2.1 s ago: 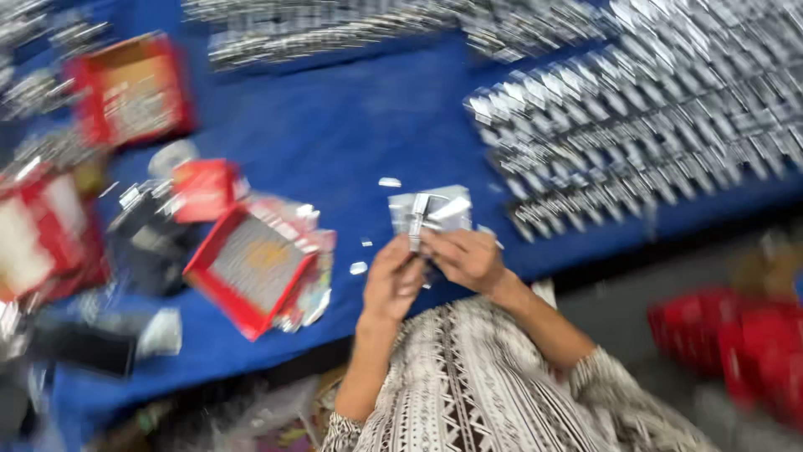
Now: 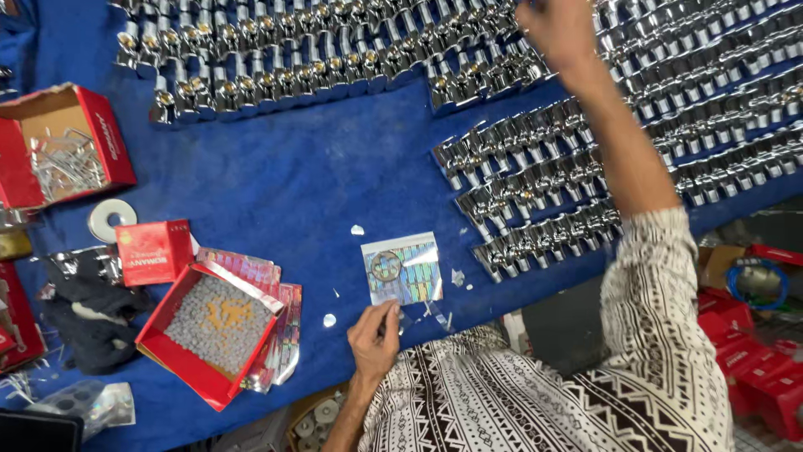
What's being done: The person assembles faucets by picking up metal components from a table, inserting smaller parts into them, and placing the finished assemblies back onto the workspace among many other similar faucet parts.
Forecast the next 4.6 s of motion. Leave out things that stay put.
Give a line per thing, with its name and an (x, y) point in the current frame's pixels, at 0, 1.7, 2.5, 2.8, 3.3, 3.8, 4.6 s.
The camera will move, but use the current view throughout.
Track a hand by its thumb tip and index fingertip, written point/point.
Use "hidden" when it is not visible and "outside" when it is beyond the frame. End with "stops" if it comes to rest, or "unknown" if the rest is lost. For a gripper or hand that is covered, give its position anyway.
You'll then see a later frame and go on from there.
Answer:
chrome angle faucet: hidden (379, 323) (382, 315) (373, 191) (428, 112) (428, 114) hidden
left hand: (393, 308)/(394, 299) (376, 326)/(376, 314) (373, 320)/(376, 307) (383, 169)/(366, 193) (435, 104)/(443, 78) (443, 104)/(442, 87) (443, 109)/(442, 95)
right hand: (511, 41)/(510, 24) (507, 27)/(528, 18) (525, 35)/(530, 38) (536, 84)/(535, 63) (530, 88)/(525, 60) (516, 89)/(492, 79) (481, 101)/(479, 90)

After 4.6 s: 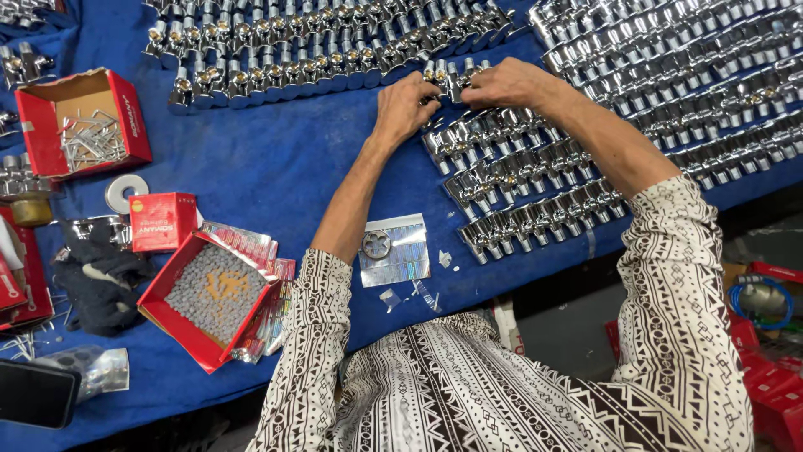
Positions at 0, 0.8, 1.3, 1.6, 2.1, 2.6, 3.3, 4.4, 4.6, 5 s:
chrome angle faucet: hidden (273, 153) (286, 156) (280, 161) (240, 180) (371, 258) (402, 280) (394, 287) (396, 290) (400, 290)
small bunch of chrome faucets: (437, 79) (280, 131) (285, 123) (298, 136) (301, 145) stops
bunch of chrome faucets: (472, 78) (414, 73) (323, 125) (344, 137) (353, 166) stops
left hand: (436, 106)/(436, 93) (287, 148)/(280, 141) (293, 149)/(285, 136) (289, 154)/(287, 141) (253, 165)/(237, 142) (346, 245)/(357, 245) (392, 295)/(391, 269) (214, 275)/(202, 266) (207, 272)/(196, 265) (212, 266)/(203, 264)
right hand: (472, 104)/(471, 94) (410, 103)/(413, 97) (316, 160)/(326, 152) (340, 167)/(338, 161) (389, 154)/(389, 125) (378, 279)/(376, 243) (408, 275)/(399, 268) (389, 308)/(384, 285) (391, 310)/(386, 288) (396, 310)/(389, 289)

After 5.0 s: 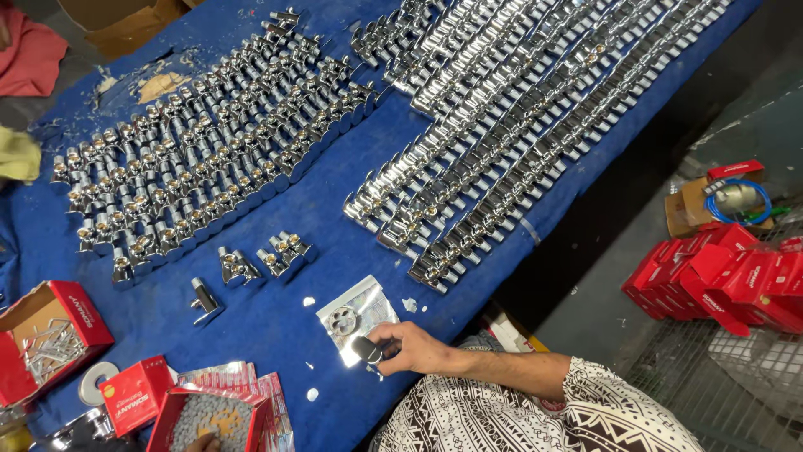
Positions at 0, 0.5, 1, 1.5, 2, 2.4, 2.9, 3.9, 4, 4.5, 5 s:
chrome angle faucet: (375, 350) (374, 350) (375, 334) (361, 342) (350, 340) (353, 343) (370, 337) (347, 355) (347, 357) (358, 370) (369, 364)
left hand: (208, 410)/(199, 412) (215, 409)/(208, 411) outside (335, 371)/(338, 359) (339, 367)/(334, 356) (345, 371)/(339, 362) (269, 421)/(260, 419) (343, 380)/(335, 375) (344, 380)/(335, 376) (357, 390)/(354, 375) (352, 378)/(348, 355)
right hand: (379, 372)/(366, 354) (382, 371)/(366, 352) (382, 350)/(368, 326) (369, 356)/(357, 331) (366, 361)/(360, 334) (369, 362)/(360, 337) (378, 353)/(370, 329) (360, 376)/(354, 348) (358, 378)/(352, 350) (370, 391)/(361, 364) (378, 370)/(374, 350)

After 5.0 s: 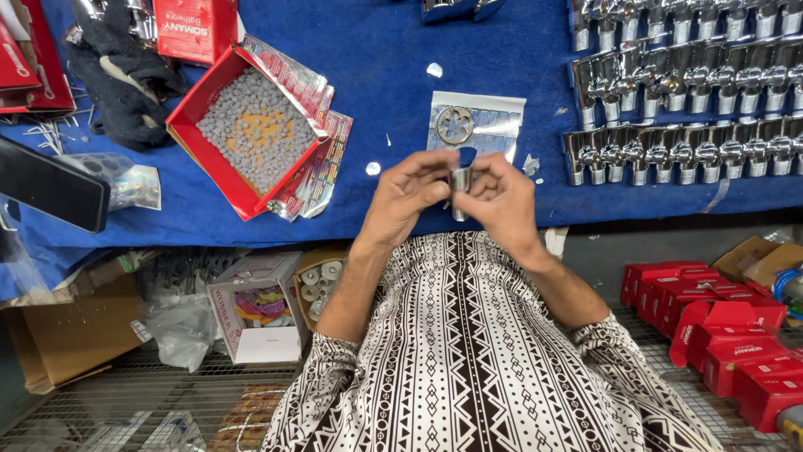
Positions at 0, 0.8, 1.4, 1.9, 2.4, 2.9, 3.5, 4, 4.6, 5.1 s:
chrome angle faucet: (460, 186) (367, 95) (356, 88) stops
holographic sticker sheet: (477, 128) (473, 138) (471, 137) (472, 138) (462, 153) (469, 160) (477, 159) (475, 176) stops
round metal threading die: (454, 124) (454, 124) (413, 123) (375, 118) stops
left hand: (441, 187)/(448, 160) (374, 114)/(358, 108) (427, 127)/(404, 100) (442, 130)/(431, 98) (423, 146)/(418, 141) (427, 152)/(428, 142) (455, 168)/(449, 145) (451, 169)/(449, 161) (467, 175)/(461, 146) (468, 174)/(470, 165)
right hand: (454, 193)/(465, 171) (497, 137)/(510, 103) (497, 136)/(524, 95) (497, 134)/(518, 97) (506, 142)/(520, 133) (504, 146)/(507, 136) (508, 156)/(518, 139) (501, 168)/(506, 158) (500, 163)/(508, 160) (492, 170)/(497, 161)

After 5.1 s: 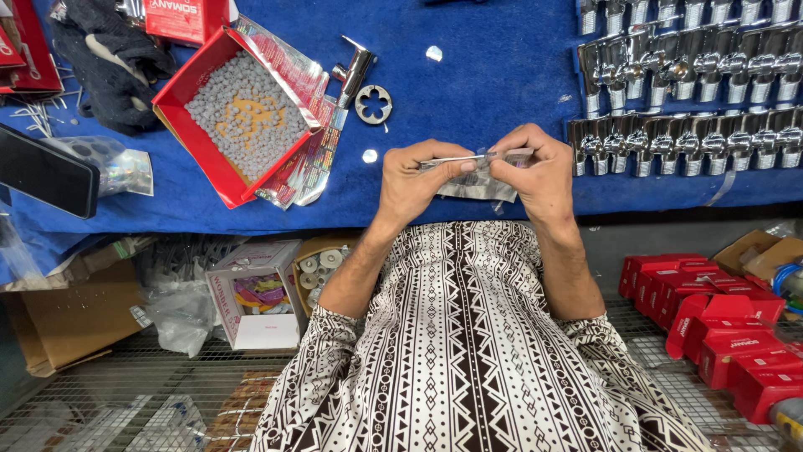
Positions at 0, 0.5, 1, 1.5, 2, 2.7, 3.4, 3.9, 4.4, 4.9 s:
chrome angle faucet: (354, 70) (354, 70) (354, 70) (354, 70) (354, 70) (354, 70) (354, 70) (354, 70) (357, 68) (463, 141)
holographic sticker sheet: (478, 171) (470, 161) (459, 153) (276, 164) (449, 119) stops
round metal threading die: (373, 104) (373, 104) (373, 104) (360, 106) (588, 100) (433, 121) hidden hidden (438, 120) (438, 120)
small holographic sticker: hidden hidden hidden hidden hidden hidden hidden hidden (505, 120) (518, 72)
left hand: (465, 165)/(468, 157) (450, 147)/(453, 136) (424, 144)/(428, 139) (246, 175)/(248, 176) (417, 108)/(422, 106) (434, 123)/(428, 108) (473, 119)/(469, 91) (468, 124)/(469, 95) (358, 97)/(341, 78) (444, 165)/(477, 161)
right hand: (490, 162)/(496, 152) (503, 148)/(504, 140) (492, 123)/(493, 127) (361, 135)/(358, 80) (560, 115)/(600, 70) (495, 89)/(496, 67) (481, 84)/(486, 82) (513, 102)/(515, 99) (521, 129)/(520, 117) (519, 126)/(537, 82)

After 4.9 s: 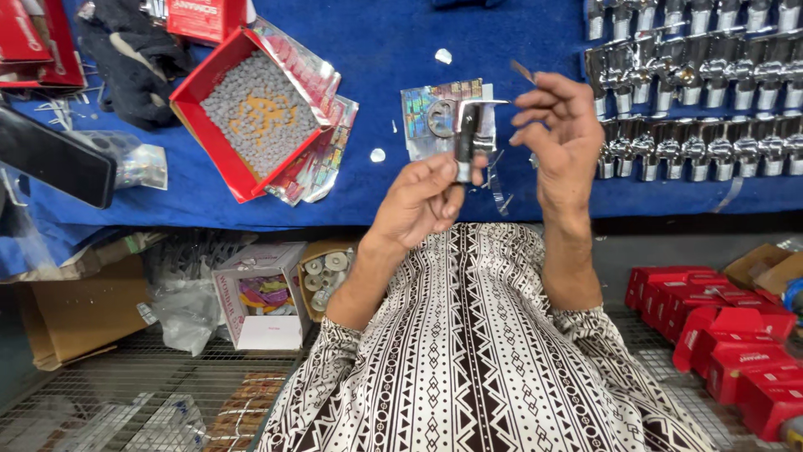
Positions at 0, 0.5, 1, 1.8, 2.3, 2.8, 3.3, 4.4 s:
chrome angle faucet: (467, 138) (492, 152) (479, 151) (479, 161) (455, 131) (455, 128) (454, 125) (472, 134)
small holographic sticker: (522, 72) (502, 81) (509, 92) (527, 72) (517, 102) (482, 147) (477, 148) (488, 135)
left hand: (448, 162)/(480, 159) (483, 192)/(481, 172) (465, 176)/(459, 146) (464, 176)/(472, 158) (456, 166)/(461, 147) (459, 166)/(458, 140) (458, 162)/(456, 144) (454, 166)/(469, 158)
right hand: (522, 125)/(540, 81) (505, 124)/(524, 85) (501, 151)/(526, 98) (499, 146)/(543, 85) (568, 134)/(529, 107) (536, 163)/(498, 147) (534, 163)/(494, 148) (505, 160)/(502, 135)

